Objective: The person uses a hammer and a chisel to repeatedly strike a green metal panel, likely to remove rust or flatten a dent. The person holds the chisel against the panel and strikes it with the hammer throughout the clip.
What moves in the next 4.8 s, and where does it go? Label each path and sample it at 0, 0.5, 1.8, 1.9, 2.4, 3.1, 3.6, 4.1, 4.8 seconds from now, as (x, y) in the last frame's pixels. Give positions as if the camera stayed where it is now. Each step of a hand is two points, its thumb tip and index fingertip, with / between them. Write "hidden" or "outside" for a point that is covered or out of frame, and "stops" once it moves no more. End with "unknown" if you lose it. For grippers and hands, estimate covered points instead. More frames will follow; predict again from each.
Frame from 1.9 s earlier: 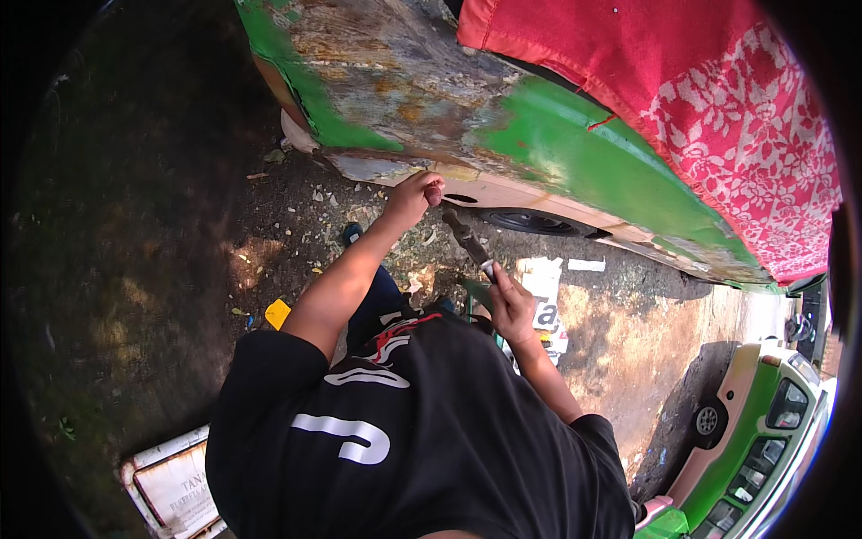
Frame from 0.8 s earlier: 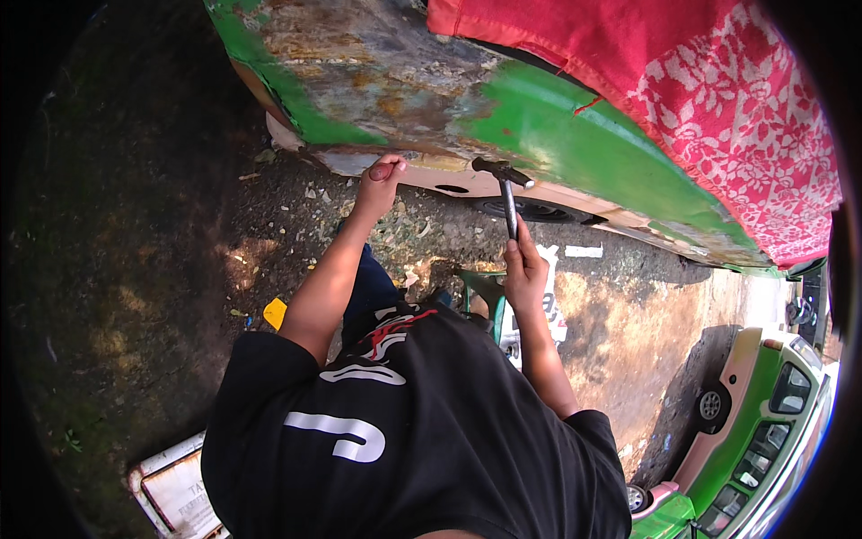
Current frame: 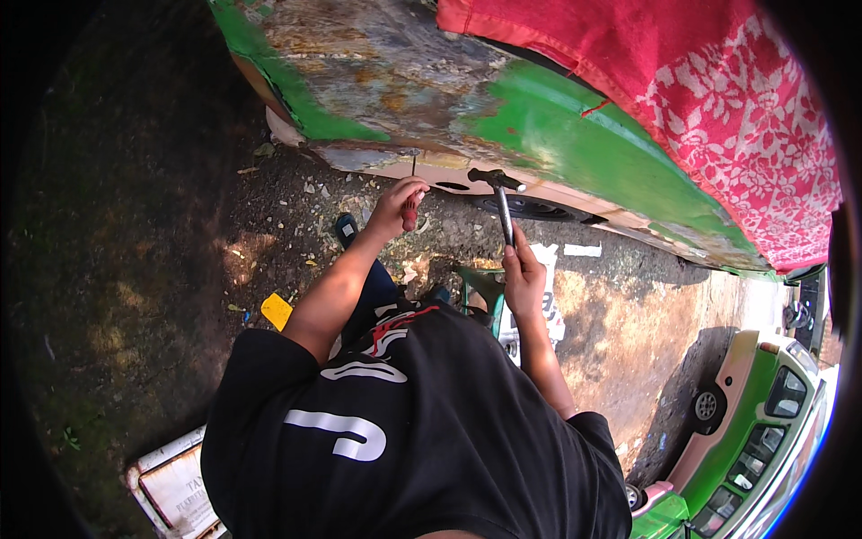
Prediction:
metal hammer: (504, 213) (502, 216) (427, 248) (431, 248) (450, 243) (450, 168) (495, 195) (482, 190) (486, 179)
red-handled chisel: (411, 201) (408, 200) (412, 187) (412, 188) (415, 181) (411, 137) (387, 151) (407, 149) (404, 142)
left hand: (418, 197)/(425, 188) (418, 197)/(423, 189) (418, 189)/(426, 175) (418, 189)/(426, 176) (419, 188)/(425, 169) (420, 147)/(422, 141) (406, 153)/(410, 153) (420, 156)/(421, 154) (418, 151)/(419, 151)
right hand: (506, 248)/(513, 225) (504, 252)/(511, 229) (457, 271)/(445, 248) (457, 270)/(448, 244) (461, 270)/(463, 243) (475, 206)/(471, 176) (497, 229)/(494, 229) (488, 227)/(489, 223) (490, 218)/(495, 199)

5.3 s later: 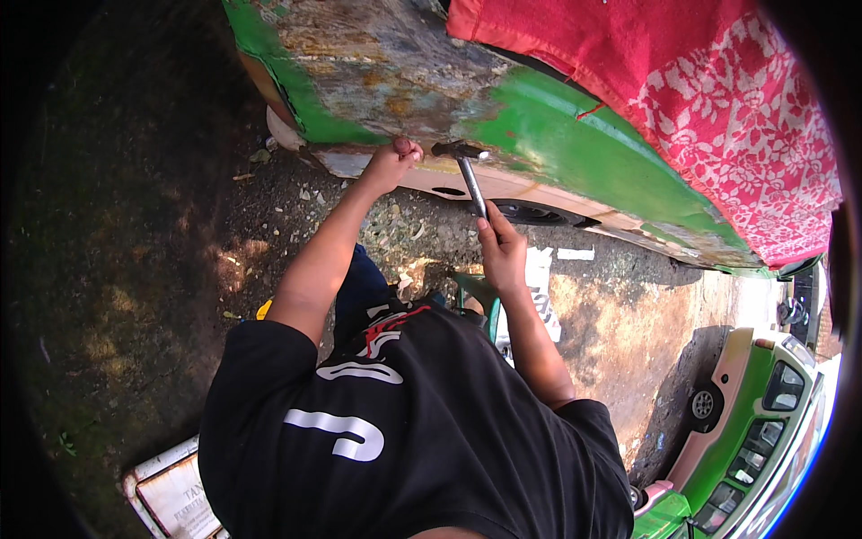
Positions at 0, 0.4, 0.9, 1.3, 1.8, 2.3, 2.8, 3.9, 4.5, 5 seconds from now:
metal hammer: (471, 185) (440, 166) (463, 164) (465, 168) (461, 169) (473, 177) (480, 188) (495, 180) (490, 196) (489, 198)
red-handled chisel: (403, 147) (407, 146) (403, 145) (400, 143) (408, 147) (379, 163) (376, 168) (406, 193) (422, 204) (425, 200)
left hand: (418, 156)/(419, 156) (420, 151)/(418, 155) (421, 154)/(422, 155) (417, 151)/(419, 152) (422, 156)/(423, 158) (403, 160)/(406, 160) (400, 162)/(404, 161) (414, 193)/(420, 186) (423, 205)/(427, 199) (424, 204)/(428, 195)
right hand: (479, 222)/(485, 200) (456, 206)/(459, 176) (469, 207)/(477, 176) (475, 211)/(482, 180) (469, 210)/(477, 179) (481, 219)/(488, 190) (487, 229)/(492, 204) (497, 221)/(504, 197) (496, 235)/(504, 208) (496, 237)/(502, 211)

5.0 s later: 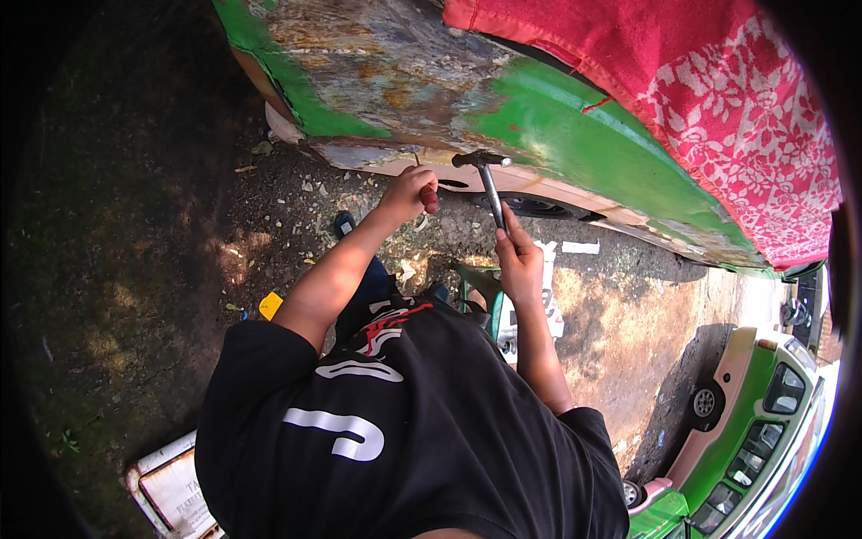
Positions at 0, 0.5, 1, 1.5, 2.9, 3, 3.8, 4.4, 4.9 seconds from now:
metal hammer: (492, 193) (483, 226) (505, 219) (524, 233) (529, 244) (528, 244) (514, 241) (530, 238) (514, 216)
red-handled chisel: (427, 193) (440, 178) (466, 177) (466, 191) (472, 200) (472, 200) (465, 188) (455, 196) (406, 197)
left hand: (425, 197)/(429, 188) (447, 178)/(442, 178) (458, 179)/(458, 175) (454, 189)/(458, 183) (465, 200)/(473, 197) (465, 201)/(473, 197) (459, 192)/(467, 188) (453, 198)/(466, 190) (410, 203)/(415, 187)
right hand: (498, 232)/(505, 206) (489, 264)/(495, 238) (507, 253)/(516, 230) (516, 266)/(524, 246) (520, 271)/(524, 256) (520, 272)/(523, 256) (507, 266)/(510, 253) (521, 267)/(524, 252) (511, 250)/(513, 230)

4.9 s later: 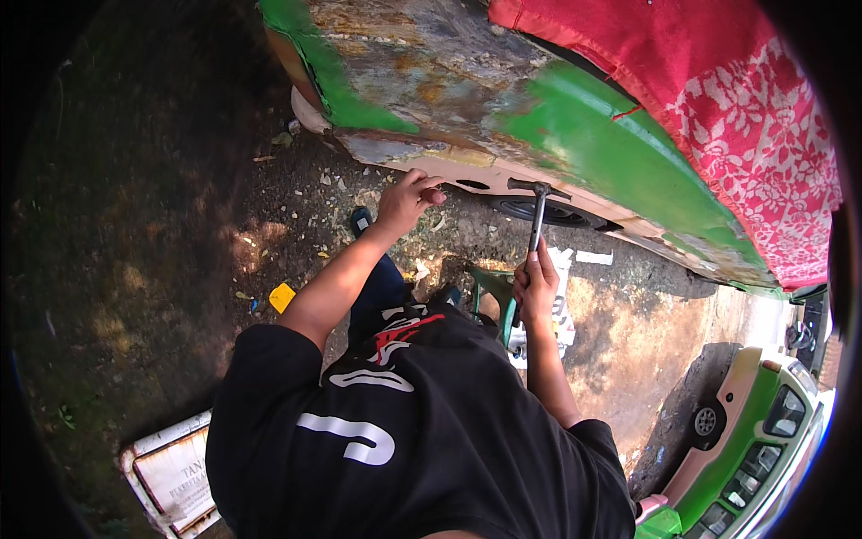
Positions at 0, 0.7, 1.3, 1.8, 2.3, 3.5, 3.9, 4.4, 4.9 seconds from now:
metal hammer: (537, 220) (524, 210) (521, 208) (523, 210) (471, 176) (510, 196) (511, 207) (480, 238) (464, 237)
red-handled chisel: (430, 194) (424, 193) (418, 191) (416, 191) (423, 159) (411, 177) (428, 200) stops
left hand: (433, 200)/(440, 185) (440, 188)/(435, 181) (436, 187)/(432, 180) (435, 187)/(431, 180) (439, 160)/(433, 159) (428, 175)/(426, 171) (436, 198)/(439, 186) stops
right hand: (532, 253)/(534, 234) (522, 246)/(526, 225) (519, 243)/(523, 221) (522, 245)/(526, 224) (487, 221)/(490, 187) (511, 232)/(510, 215) (514, 242)/(512, 226) (495, 265)/(495, 238) (487, 271)/(485, 245)

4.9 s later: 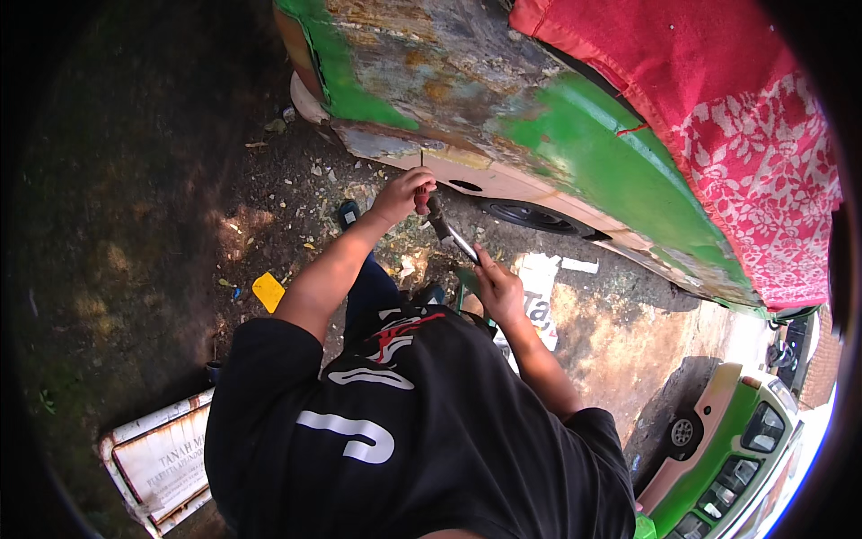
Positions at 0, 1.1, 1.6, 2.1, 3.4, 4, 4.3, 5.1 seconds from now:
metal hammer: (457, 239) (458, 251) (448, 251) (456, 237) (482, 211) (538, 225) (517, 236) (497, 209)
red-handled chisel: (422, 194) (419, 203) (421, 196) (421, 196) (459, 161) (459, 204) (446, 184) (449, 224)
left hand: (431, 191)/(432, 181) (421, 194)/(431, 185) (422, 192)/(432, 181) (421, 189)/(433, 180) (448, 164)/(457, 156) (454, 204)/(450, 200) (434, 212)/(433, 210) (445, 221)/(441, 221)
right hand: (477, 274)/(477, 249) (476, 281)/(478, 257) (475, 279)/(469, 257) (474, 269)/(475, 245) (495, 251)/(501, 229) (533, 258)/(537, 242) (521, 271)/(520, 250) (515, 249)/(510, 230)

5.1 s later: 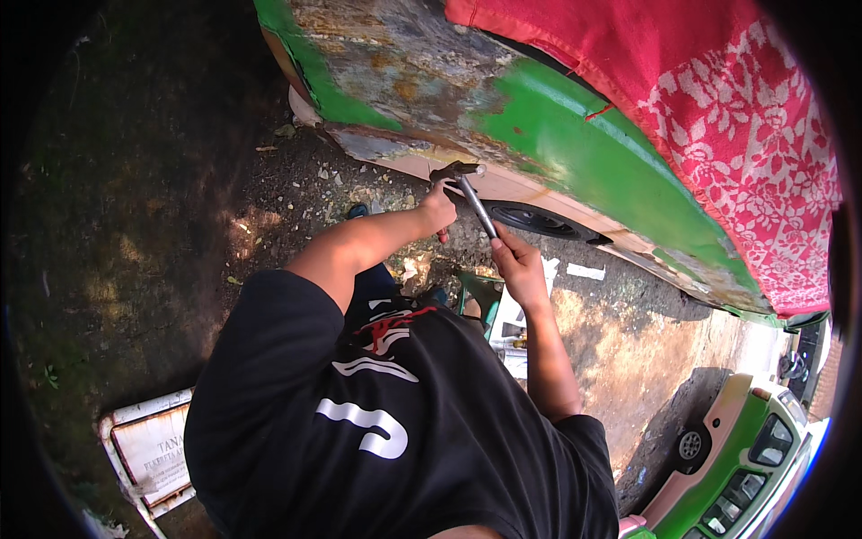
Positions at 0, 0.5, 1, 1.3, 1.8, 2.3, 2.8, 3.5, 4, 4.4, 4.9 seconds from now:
metal hammer: (475, 203) (502, 196) (502, 196) (503, 202) (502, 204) (500, 210) (484, 201) (528, 210) (517, 217) (511, 222) (527, 233)
red-handled chisel: (440, 224) (440, 204) (444, 197) (445, 193) (439, 189) (441, 165) (439, 156) (449, 194) (450, 189) (456, 186) (459, 177)
left hand: (436, 220)/(433, 221) (433, 208)/(436, 205) (437, 196)/(446, 197) (439, 191)/(446, 188) (432, 187)/(440, 184) (435, 167)/(443, 161) (437, 159)/(444, 149) (439, 191)/(450, 188) (442, 185)/(452, 181) (443, 183)/(456, 179) (446, 177)/(461, 170)
right hand: (493, 242)/(490, 225) (509, 233)/(509, 218) (506, 232)/(506, 219) (507, 238)/(507, 224) (506, 242)/(507, 227) (501, 248)/(506, 229) (490, 240)/(500, 218) (518, 244)/(514, 235) (512, 249)/(507, 242) (507, 255)/(504, 248) (500, 260)/(510, 246)

